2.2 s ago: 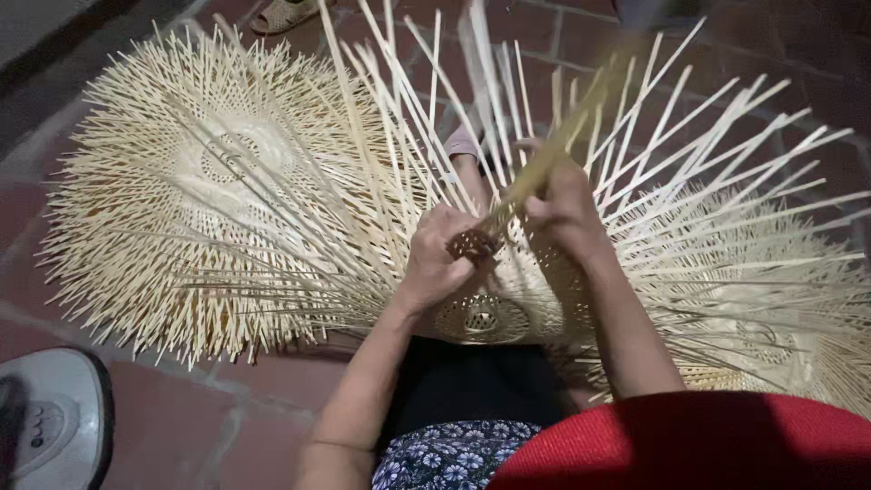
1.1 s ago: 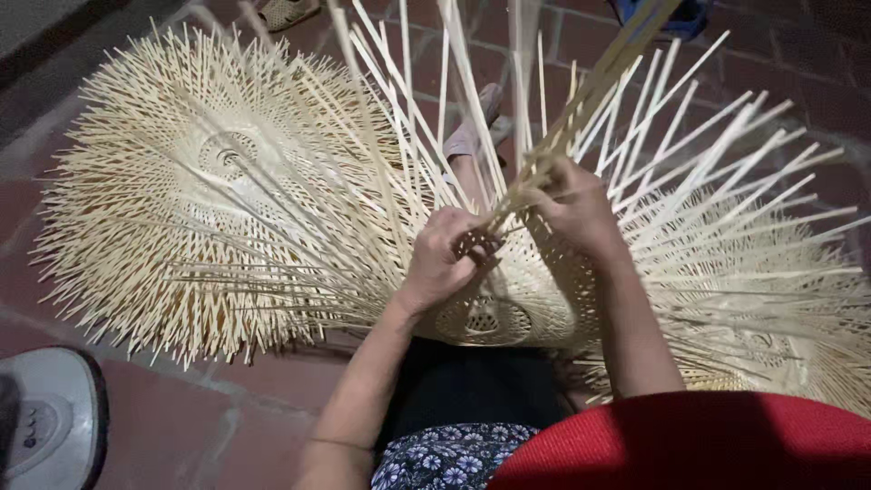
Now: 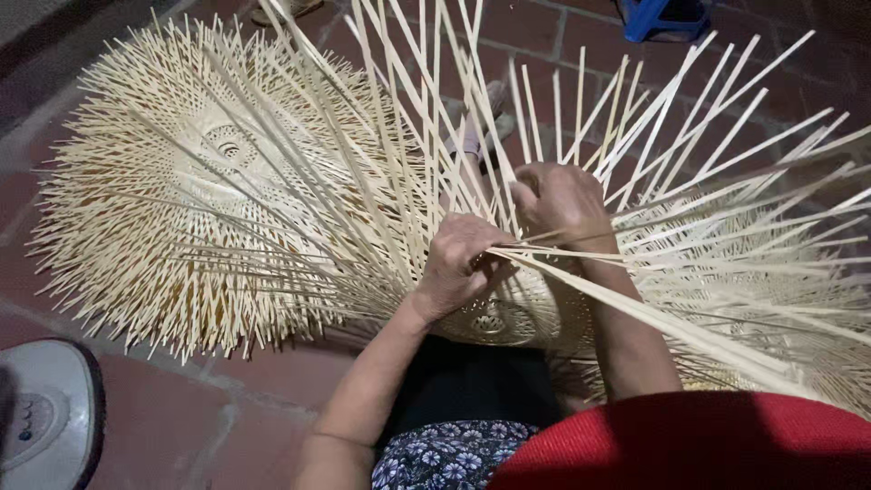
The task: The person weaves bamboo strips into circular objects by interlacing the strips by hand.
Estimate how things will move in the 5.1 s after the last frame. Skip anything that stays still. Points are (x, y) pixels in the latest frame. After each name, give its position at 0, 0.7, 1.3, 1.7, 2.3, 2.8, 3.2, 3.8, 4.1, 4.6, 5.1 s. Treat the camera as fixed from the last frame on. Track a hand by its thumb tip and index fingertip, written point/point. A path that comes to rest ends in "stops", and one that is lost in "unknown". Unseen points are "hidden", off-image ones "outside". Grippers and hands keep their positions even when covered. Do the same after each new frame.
left hand: (521, 260)/(513, 246) (491, 229)/(490, 220) (472, 237)/(426, 198) (487, 241)/(465, 228) (509, 247)/(503, 240) (500, 245)/(494, 230) (515, 252)/(511, 237) (510, 251)/(504, 240) (499, 242)/(495, 233) (512, 249)/(506, 238) (500, 235)/(494, 224)
right hand: (515, 187)/(516, 186) (542, 228)/(538, 227) (540, 188)/(526, 181) (537, 186)/(524, 181) (534, 215)/(528, 210) (586, 243)/(549, 227) (517, 197)/(522, 187) (509, 227)/(515, 221) (570, 218)/(540, 201) (528, 190)/(527, 187) (559, 217)/(526, 216)

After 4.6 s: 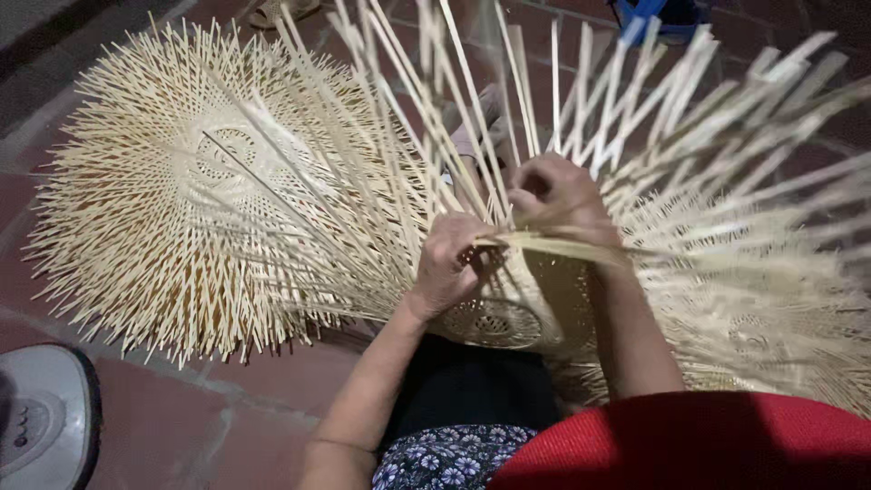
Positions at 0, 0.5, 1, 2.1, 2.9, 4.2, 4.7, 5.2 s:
left hand: (508, 249)/(502, 238) (496, 235)/(490, 224) (512, 259)/(504, 249) (493, 239)/(494, 227) (487, 237)/(454, 199) (497, 239)/(487, 216) (509, 250)/(507, 233) (513, 254)/(506, 241)
right hand: (523, 190)/(523, 187) (555, 217)/(521, 216) (506, 197)/(503, 191) (497, 204)/(498, 178) (528, 182)/(518, 174) (574, 228)/(547, 214) (508, 183)/(512, 180) (490, 222)/(495, 199)

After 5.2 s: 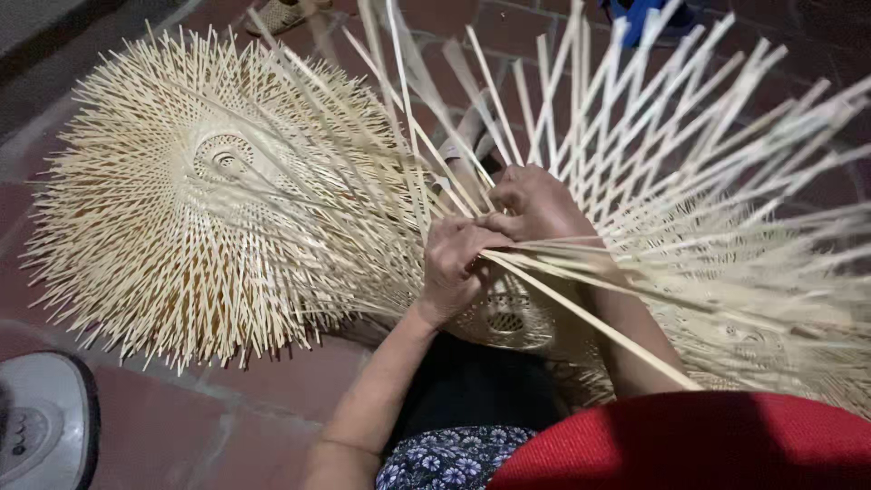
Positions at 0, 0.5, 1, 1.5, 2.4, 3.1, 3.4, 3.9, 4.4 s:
partly woven bamboo disc with long loose strips: (505, 316) (507, 318) (502, 312) (500, 318) (518, 205) (478, 303) (461, 301) stops
left hand: (509, 258)/(502, 246) (495, 248)/(490, 232) (493, 242)/(488, 238) (488, 234)/(485, 222) (436, 89)/(442, 89) (496, 208)/(482, 190) (490, 228)/(475, 194) (494, 233)/(489, 209) (493, 240)/(495, 225)
right hand: (486, 227)/(490, 205) (519, 189)/(514, 165) (502, 197)/(497, 191) (556, 225)/(525, 221) (602, 59)/(602, 52) (570, 209)/(565, 182) (543, 192)/(546, 178) (545, 192)/(544, 191) (516, 213)/(518, 212)

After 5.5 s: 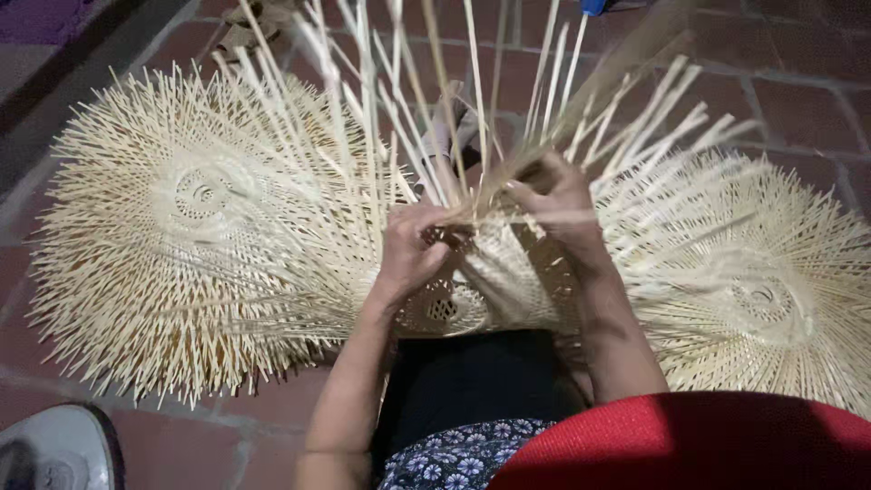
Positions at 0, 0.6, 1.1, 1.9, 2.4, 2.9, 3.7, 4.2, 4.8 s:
left hand: (451, 233)/(465, 219) (455, 234)/(462, 217) (482, 245)/(480, 235) (462, 226)/(458, 219) (483, 241)/(481, 228) (481, 242)/(473, 227) (483, 241)/(472, 224) (484, 242)/(483, 229) (456, 222)/(450, 216)
right hand: (502, 194)/(503, 184) (531, 224)/(516, 215) (497, 189)/(496, 174) (538, 232)/(525, 224) (485, 183)/(492, 170) (469, 217)/(471, 206) (490, 189)/(489, 171) (472, 211)/(467, 188) (492, 194)/(484, 184)

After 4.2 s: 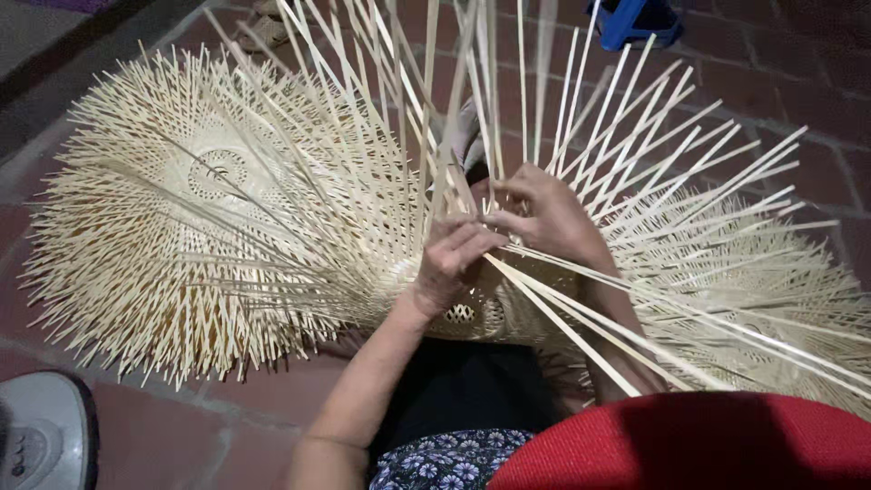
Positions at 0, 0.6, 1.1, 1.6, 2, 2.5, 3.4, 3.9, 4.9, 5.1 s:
left hand: (501, 250)/(503, 237) (474, 229)/(469, 222) (457, 216)/(421, 189) (454, 226)/(435, 205) (486, 244)/(481, 217) (489, 254)/(488, 241) (495, 254)/(489, 231) (496, 253)/(489, 239) (482, 250)/(480, 237) (486, 244)/(482, 234)
right hand: (492, 219)/(489, 197) (515, 205)/(508, 195) (520, 200)/(510, 198) (516, 200)/(513, 205) (519, 186)/(514, 169) (482, 231)/(486, 211) (505, 199)/(505, 188) (498, 195)/(507, 183) (505, 189)/(505, 169) (491, 191)/(498, 202)

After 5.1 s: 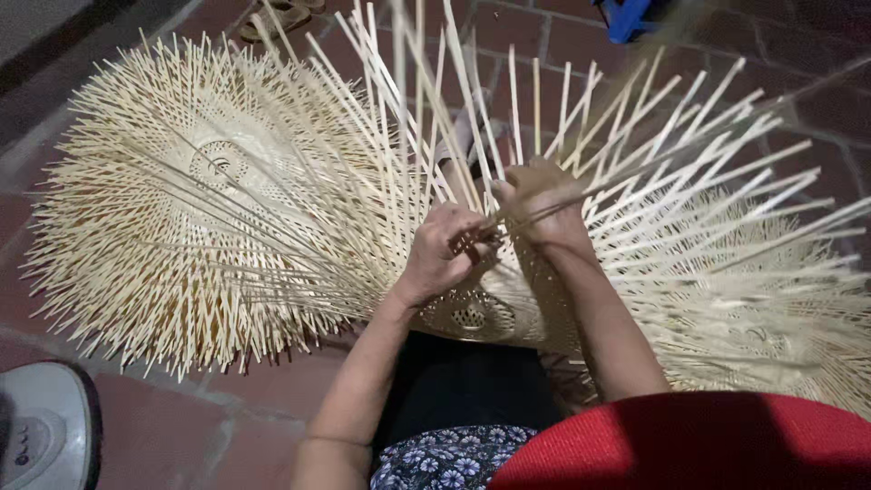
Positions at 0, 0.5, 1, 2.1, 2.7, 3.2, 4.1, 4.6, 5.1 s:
left hand: (491, 240)/(488, 230) (501, 249)/(496, 232) (483, 234)/(481, 216) (460, 230)/(433, 210) (481, 239)/(473, 212) (495, 242)/(486, 233) (480, 242)/(476, 226) (483, 242)/(480, 228) (481, 233)/(478, 226)
right hand: (498, 185)/(504, 196) (477, 216)/(482, 205) (499, 184)/(498, 165) (496, 185)/(492, 176) (501, 177)/(498, 179) (480, 207)/(491, 171) (521, 202)/(514, 180) (507, 198)/(508, 191) (516, 218)/(515, 217)

